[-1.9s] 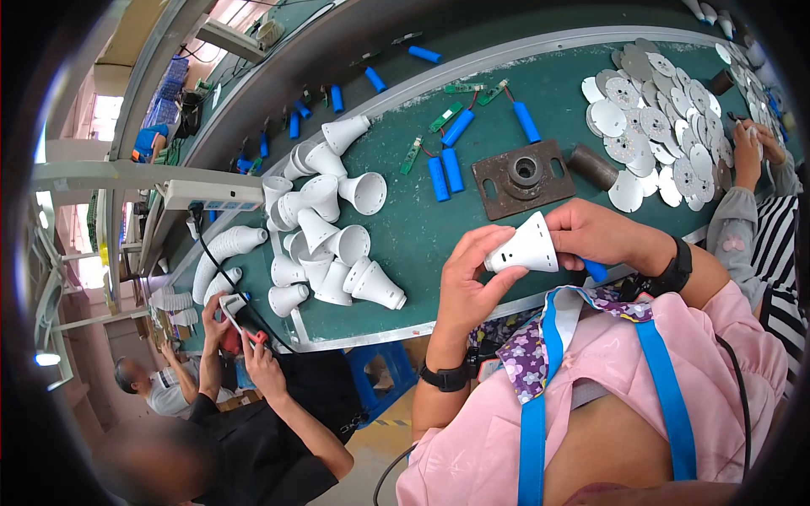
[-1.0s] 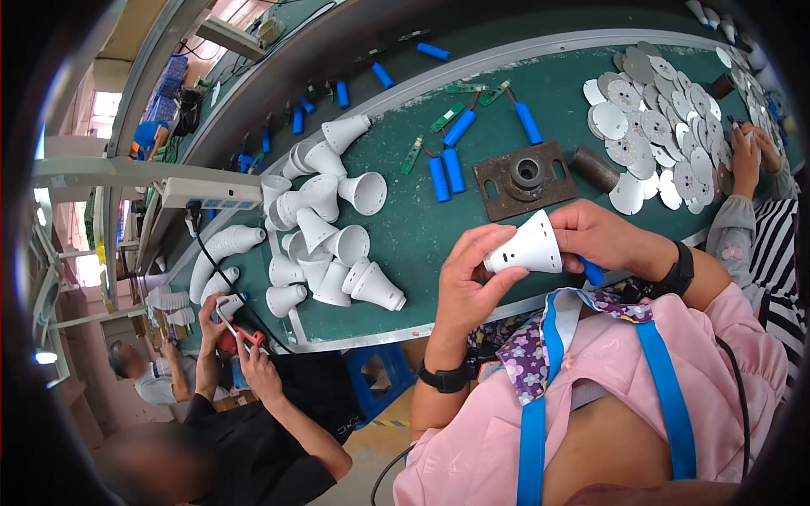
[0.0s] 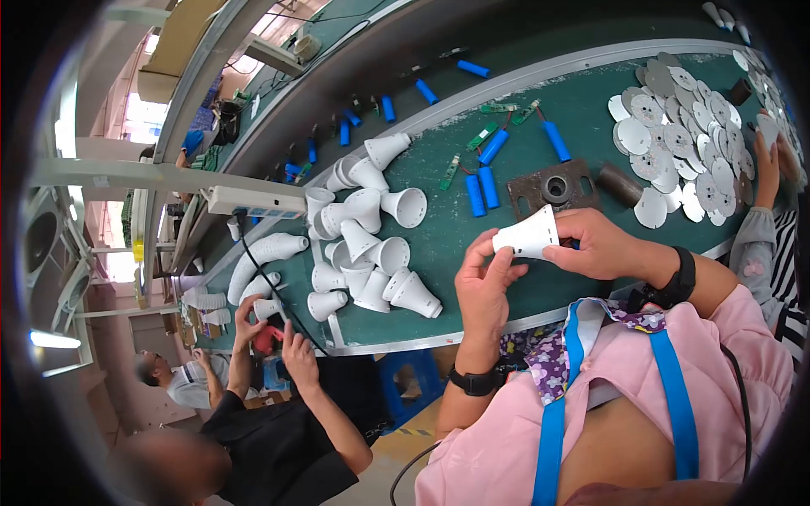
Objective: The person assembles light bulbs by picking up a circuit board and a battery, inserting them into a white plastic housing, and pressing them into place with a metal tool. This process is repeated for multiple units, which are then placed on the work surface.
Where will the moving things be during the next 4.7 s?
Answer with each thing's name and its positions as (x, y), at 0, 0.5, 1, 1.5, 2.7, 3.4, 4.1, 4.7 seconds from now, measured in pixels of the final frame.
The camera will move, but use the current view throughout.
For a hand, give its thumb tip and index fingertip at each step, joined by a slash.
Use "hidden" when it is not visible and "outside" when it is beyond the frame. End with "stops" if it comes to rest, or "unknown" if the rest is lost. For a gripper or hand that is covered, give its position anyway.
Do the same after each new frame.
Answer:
white plastic bulb housing: (529, 237) (529, 221) (551, 193) (552, 193) (551, 187) (555, 181) (559, 180) (562, 182)
blue battery with wired circuit board: (598, 254) (582, 224) (563, 193) (552, 189) stops
dark metal cylinder tool: (619, 185) hidden hidden hidden hidden (583, 171) (572, 179) (618, 184)
left hand: (502, 249)/(498, 232) (497, 242)/(502, 230) (520, 208)/(532, 187) (565, 205)/(555, 172) (553, 183)/(549, 159) (556, 180)/(553, 158) (529, 166)/(555, 157) (425, 252)/(407, 237)
right hand: (550, 256)/(530, 241) (583, 220)/(586, 209) (578, 203)/(579, 187) (577, 177)/(574, 165) (590, 179)/(575, 155) (605, 187)/(569, 140) (587, 186)/(551, 148) (616, 198)/(615, 148)

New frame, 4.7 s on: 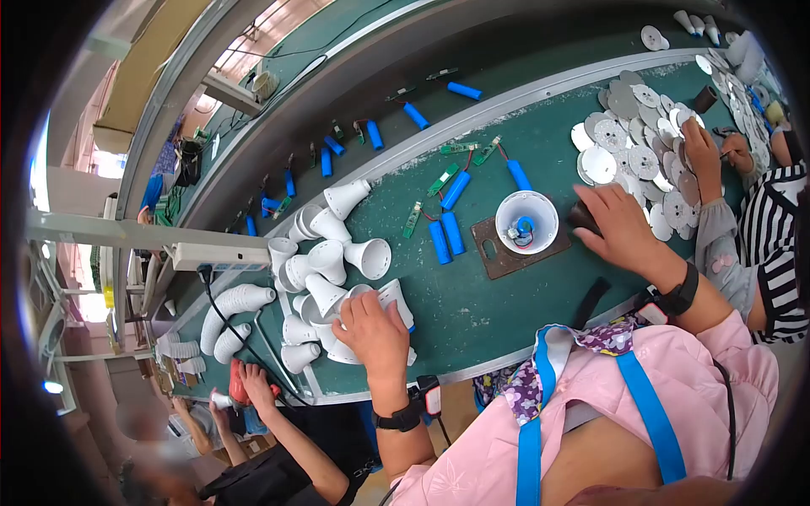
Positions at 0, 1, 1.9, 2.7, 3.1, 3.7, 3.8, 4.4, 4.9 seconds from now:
white plastic bulb housing: (526, 223) (556, 149) (551, 144) (539, 158) (599, 137) (645, 164) (650, 163) (604, 159) (604, 159)
blue battery with wired circuit board: (523, 229) (563, 156) (558, 150) (547, 163) (584, 165) (644, 184) hidden hidden hidden
white capped bulb with blue tip: (396, 304) (454, 283) (510, 237) (537, 230) (554, 209) (569, 44) (577, 39) (614, 37) (614, 37)
blue battery with wired circuit board: (464, 90) (464, 90) (464, 90) (464, 90) (464, 90) (464, 90) (464, 90) (464, 90) (473, 105)
left hand: (393, 305)/(374, 292) (443, 303)/(437, 298) (482, 270)/(478, 265) (507, 262)/(505, 255) (526, 240)/(524, 234) (552, 31)/(544, 31) (565, 32)/(557, 25) (457, 160)/(448, 147) (426, 195)/(402, 170)
right hand: (582, 233)/(580, 183) (557, 174)/(553, 124) (555, 168)/(550, 117) (553, 177)/(539, 129) (601, 138)/(592, 119) (650, 167)/(655, 139) (656, 164)/(664, 136) (547, 103)/(549, 81) (473, 111)/(470, 117)

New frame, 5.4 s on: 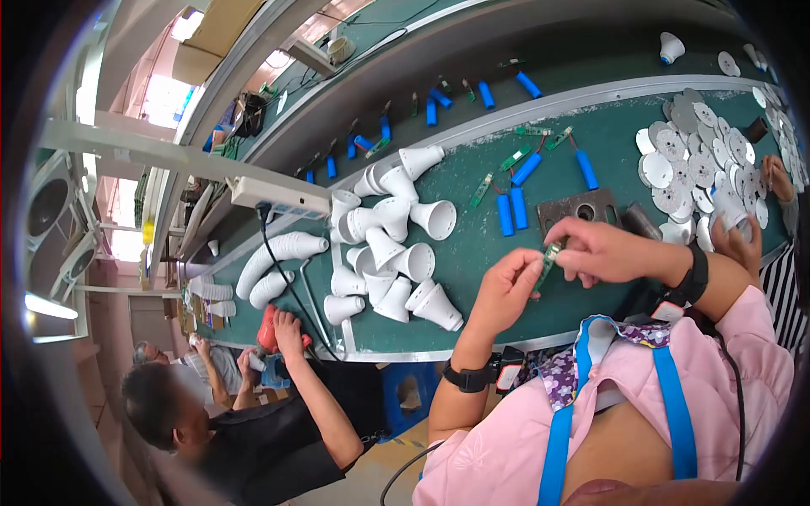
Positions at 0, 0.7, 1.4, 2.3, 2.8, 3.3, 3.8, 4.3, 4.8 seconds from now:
white plastic bulb housing: (434, 219) (477, 210) (562, 262) (579, 267) (572, 267) (554, 251) (557, 240) (571, 228) (602, 205)
blue battery with wired circuit board: (551, 259) (559, 231) (624, 278) (627, 286) (622, 283) (613, 267) (603, 250) (592, 233) (612, 202)
left hand: (535, 263)/(542, 262) (467, 231)/(461, 203) (547, 284)/(541, 256) (566, 290)/(557, 255) (562, 289)/(553, 254) (527, 265)/(527, 251) (524, 256)/(531, 254) (541, 247)/(548, 241) (602, 227)/(589, 191)
right hand: (562, 260)/(556, 255) (575, 230)/(569, 227) (580, 258)/(571, 257) (592, 258)/(581, 267) (597, 255)/(583, 268) (577, 263)/(569, 261) (608, 241)/(606, 224) (597, 247)/(599, 228) (619, 208)/(616, 192)

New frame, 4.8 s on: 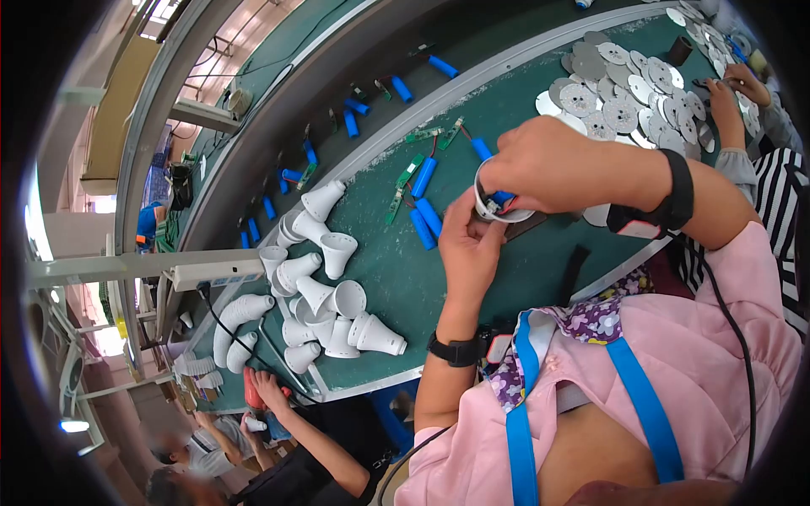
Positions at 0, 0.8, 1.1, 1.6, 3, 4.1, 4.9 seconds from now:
dark metal cylinder tool: hidden hidden hidden (548, 194) (544, 161) (561, 190) (561, 190)
white plastic bulb housing: (501, 196) (476, 215) (473, 208) (484, 204) (486, 202) (519, 107) (536, 88)
blue battery with wired circuit board: (501, 197) hidden hidden (486, 206) (485, 208) (526, 117) hidden
white plastic bulb housing: (337, 253) (337, 253) (337, 253) (337, 253) (337, 253) (341, 244) (370, 239)
blue battery with wired circuit board: (443, 66) (443, 66) (443, 66) (443, 66) (443, 66) (443, 66) (434, 101)
left hand: (506, 220)/(483, 186) (500, 233)/(481, 201) (471, 208)/(474, 187) (478, 211)/(474, 184) (431, 231)/(436, 209) (360, 251)/(318, 225) (381, 249)/(349, 232)
right hand: (511, 201)/(502, 186) (500, 214)/(490, 200) (497, 213)/(487, 200) (565, 211)/(546, 171) (548, 180)/(530, 137) (522, 120)/(509, 79) (459, 46)/(455, 27)

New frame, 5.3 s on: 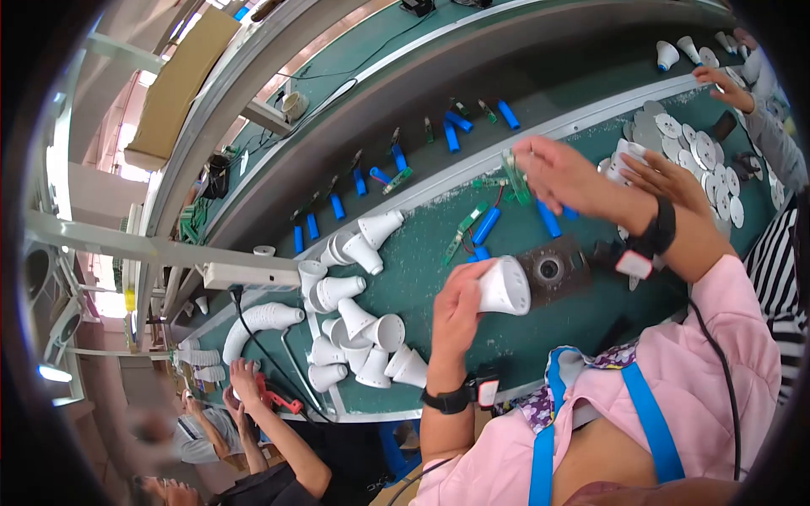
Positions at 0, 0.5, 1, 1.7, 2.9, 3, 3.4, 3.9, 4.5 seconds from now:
white plastic bulb housing: (502, 287) (533, 374) (511, 320) (536, 323) (519, 321) (516, 319) (511, 307) (528, 297) (550, 270)
blue battery with wired circuit board: (519, 178) (533, 338) (595, 337) (586, 347) hidden hidden hidden (542, 308) (555, 278)
left hand: (479, 282)/(472, 256) (520, 332)/(523, 335) (502, 333)/(493, 306) (523, 342)/(509, 313) (500, 344)/(471, 321) (492, 338)/(477, 319) (482, 327)/(484, 316) (500, 317)/(507, 302) (547, 280)/(536, 250)
right hand: (518, 163)/(513, 162) (535, 326)/(527, 311) (557, 304)/(548, 301) (550, 314)/(541, 324) (537, 331)/(523, 324) (533, 334)/(515, 315) (559, 298)/(558, 286) (548, 309)/(545, 296) (571, 268)/(564, 257)

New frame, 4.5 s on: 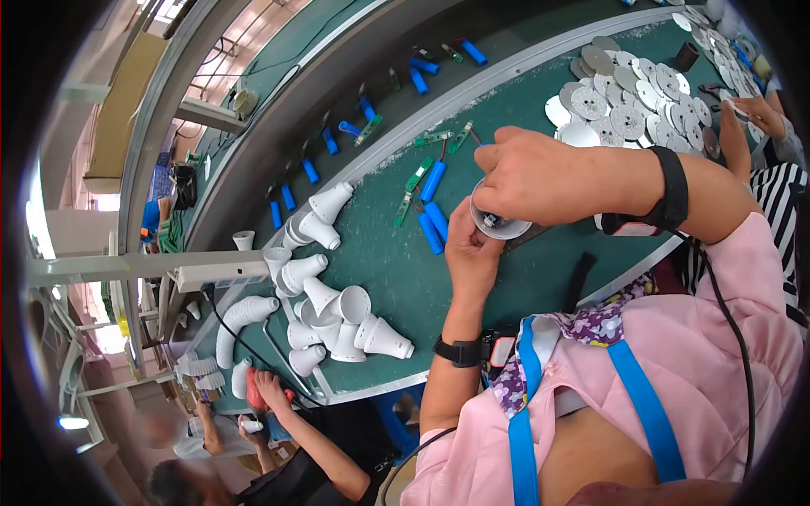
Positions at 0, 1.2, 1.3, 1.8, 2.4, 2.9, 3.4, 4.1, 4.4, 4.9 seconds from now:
dark metal cylinder tool: hidden (557, 197) (555, 195) (513, 206) (494, 194) (496, 206) (486, 191) (551, 187) (557, 188) (566, 189)
white plastic bulb housing: (500, 215) (499, 212) (498, 211) (497, 211) (502, 215) (500, 213) (500, 216) (501, 208) (493, 212) (593, 103)
blue battery with wired circuit board: (492, 219) (498, 212) (499, 212) (497, 213) (496, 215) (494, 220) (493, 214) (495, 214) (492, 212) (581, 131)
left hand: (502, 227)/(484, 197) (491, 212)/(490, 192) (491, 212)/(490, 192) (490, 212)/(486, 190) (465, 212)/(491, 191) (467, 210)/(492, 192) (465, 213)/(491, 193) (425, 208)/(437, 199) (433, 196)/(436, 190) (422, 196)/(424, 191)
right hand: (518, 208)/(506, 196) (569, 217)/(554, 181) (573, 213)/(555, 178) (534, 215)/(480, 184) (509, 209)/(458, 182) (518, 212)/(465, 192) (504, 202)/(453, 174) (558, 202)/(542, 158) (498, 235)/(465, 181) (591, 98)/(600, 69)

